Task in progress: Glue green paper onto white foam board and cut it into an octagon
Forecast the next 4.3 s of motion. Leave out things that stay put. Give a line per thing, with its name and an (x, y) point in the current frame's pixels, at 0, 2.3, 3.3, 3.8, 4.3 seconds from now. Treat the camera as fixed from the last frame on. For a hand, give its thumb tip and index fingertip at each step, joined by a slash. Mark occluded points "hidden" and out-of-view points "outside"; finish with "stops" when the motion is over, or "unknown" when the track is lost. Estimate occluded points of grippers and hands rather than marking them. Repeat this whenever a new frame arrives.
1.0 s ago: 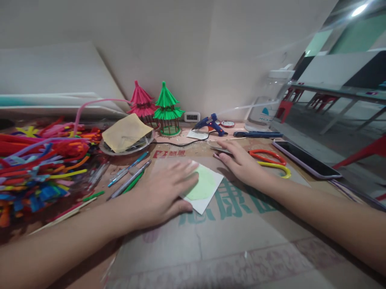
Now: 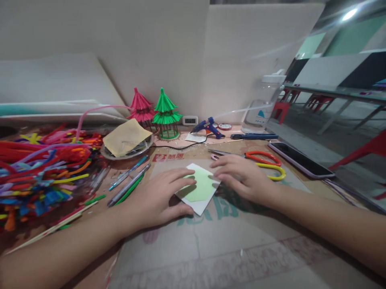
white foam board square: (197, 187) (190, 188) (189, 189) (191, 188) (195, 192)
light green paper octagon: (197, 185) (189, 185) (188, 186) (191, 187) (194, 190)
blue hot glue gun: (206, 126) (230, 184) (222, 194) (228, 181) hidden
left hand: (192, 211)/(195, 189) (190, 205)/(189, 195) (186, 200)/(191, 193) (193, 206)/(190, 189) (194, 202)/(192, 194)
right hand: (218, 177)/(214, 179) (233, 204)/(235, 199) (223, 211)/(235, 204) (230, 198)/(242, 195) unknown

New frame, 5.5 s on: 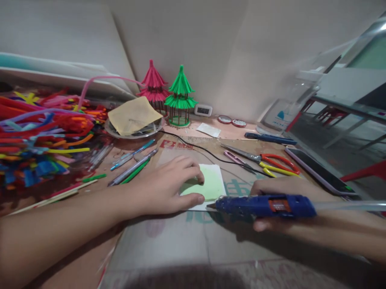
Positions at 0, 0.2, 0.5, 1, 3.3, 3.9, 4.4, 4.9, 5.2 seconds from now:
white foam board square: (203, 186) (204, 185) (201, 186) (202, 187) (203, 186) (203, 182) (203, 182) (198, 178) (199, 180)
light green paper octagon: (203, 184) (203, 184) (201, 185) (202, 185) (202, 184) (203, 182) (202, 181) (199, 176) (199, 177)
blue hot glue gun: (264, 207) (258, 204) (250, 208) (243, 213) (267, 200) (263, 195) (263, 193) (263, 191) (258, 195)
left hand: (203, 199)/(201, 186) (202, 196)/(201, 185) (196, 189)/(201, 185) (197, 193)/(202, 186) (199, 197)/(201, 185) (209, 202)/(204, 192) (210, 199)/(206, 197) (199, 187)/(197, 192) (200, 187)/(198, 192)
right hand: (248, 226)/(260, 217) (241, 222)/(256, 215) (237, 224)/(251, 214) (233, 225)/(247, 217) (250, 215)/(268, 206) (246, 211)/(256, 205) unknown

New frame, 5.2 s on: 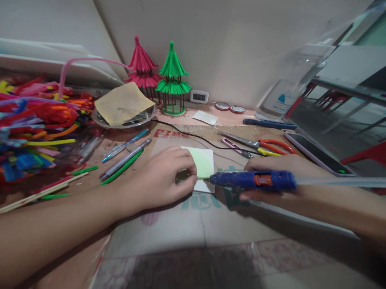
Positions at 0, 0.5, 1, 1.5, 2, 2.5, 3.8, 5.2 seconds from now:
light green paper octagon: (194, 165) (193, 166) (193, 166) (193, 166) (192, 169) (192, 172) (195, 170) (193, 174)
pink thread snips: (236, 148) (236, 148) (236, 148) (236, 148) (236, 148) (236, 148) (233, 149) (203, 170)
blue hot glue gun: (253, 181) (252, 181) (251, 180) (255, 179) (276, 89) (214, 106) (218, 105) (218, 105)
left hand: (195, 175)/(193, 180) (195, 175)/(192, 181) (195, 176)/(192, 181) (197, 173)/(193, 179) (188, 166)/(192, 159) (188, 169)/(192, 161) (193, 182)/(195, 164) (178, 200)/(199, 164)
right hand: (238, 194)/(251, 187) (236, 194)/(252, 187) (236, 193)/(251, 188) (239, 196)/(251, 189) (255, 105)/(256, 102) (212, 111)/(217, 114) (233, 151)/(223, 148) (210, 168)/(206, 171)

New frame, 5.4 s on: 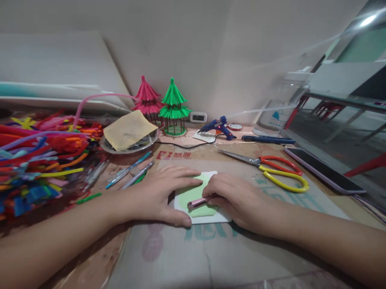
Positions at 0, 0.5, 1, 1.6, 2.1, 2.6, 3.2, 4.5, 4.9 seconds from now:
light green paper octagon: (199, 197) (199, 195) hidden hidden (201, 195) (202, 192) (203, 194) (201, 190) (200, 188)
pink thread snips: (202, 202) (203, 209) (208, 213) (212, 208) (218, 220) (206, 208) (219, 184) (216, 192) (220, 199)
left hand: (187, 230)/(203, 183) (184, 239)/(204, 182) unknown
right hand: (210, 197)/(205, 202) (212, 206)/(194, 211) (218, 204)/(202, 206) (222, 203)/(208, 212) (223, 210)/(212, 216) (218, 204)/(201, 207) (225, 181)/(216, 181) (222, 189)/(212, 191) (228, 195)/(220, 194)

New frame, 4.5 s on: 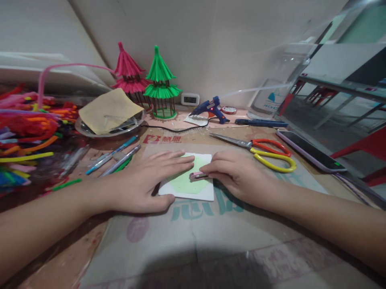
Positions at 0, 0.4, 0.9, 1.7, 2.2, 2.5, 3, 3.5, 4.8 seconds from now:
pink thread snips: (203, 175) (206, 181) (228, 155) stops
left hand: (172, 199)/(193, 166) (165, 194)/(192, 167) (191, 199)/(191, 179) (190, 192)/(189, 176) (189, 192)/(190, 176) (188, 193)/(190, 178) (181, 199)/(195, 189) (192, 199)/(194, 187) (205, 193)/(198, 186)
right hand: (210, 173)/(200, 175) (214, 177)/(207, 177) (221, 160)/(215, 153) (217, 191)/(212, 190) (217, 196)/(208, 189) (211, 187)/(204, 182) (203, 196)/(202, 193) (201, 191)/(202, 193) (210, 168)/(205, 171)

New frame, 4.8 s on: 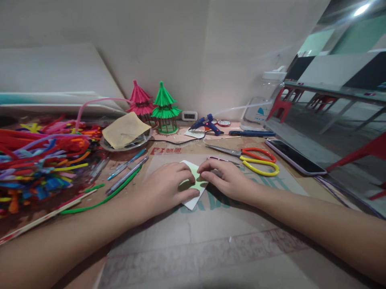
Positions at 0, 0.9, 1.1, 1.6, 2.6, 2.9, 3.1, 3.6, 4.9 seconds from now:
blue hot glue gun: (205, 123) (205, 123) (205, 123) (205, 123) (205, 123) (205, 123) (205, 123) (211, 119) (220, 193)
left hand: (199, 192)/(194, 188) (196, 187)/(195, 187) (197, 198)/(195, 187) (193, 198)/(194, 186) (194, 198)/(195, 185) (194, 203)/(193, 186) (194, 201)/(193, 186) (193, 196)/(195, 187) (188, 188)/(195, 186)
right hand: (203, 173)/(199, 176) (203, 174)/(199, 176) (204, 174)/(200, 177) (203, 175)/(199, 177) (196, 187)/(197, 187) (220, 140)/(220, 135) (215, 134)/(217, 124) (210, 129)/(212, 128) (208, 214)/(223, 204)

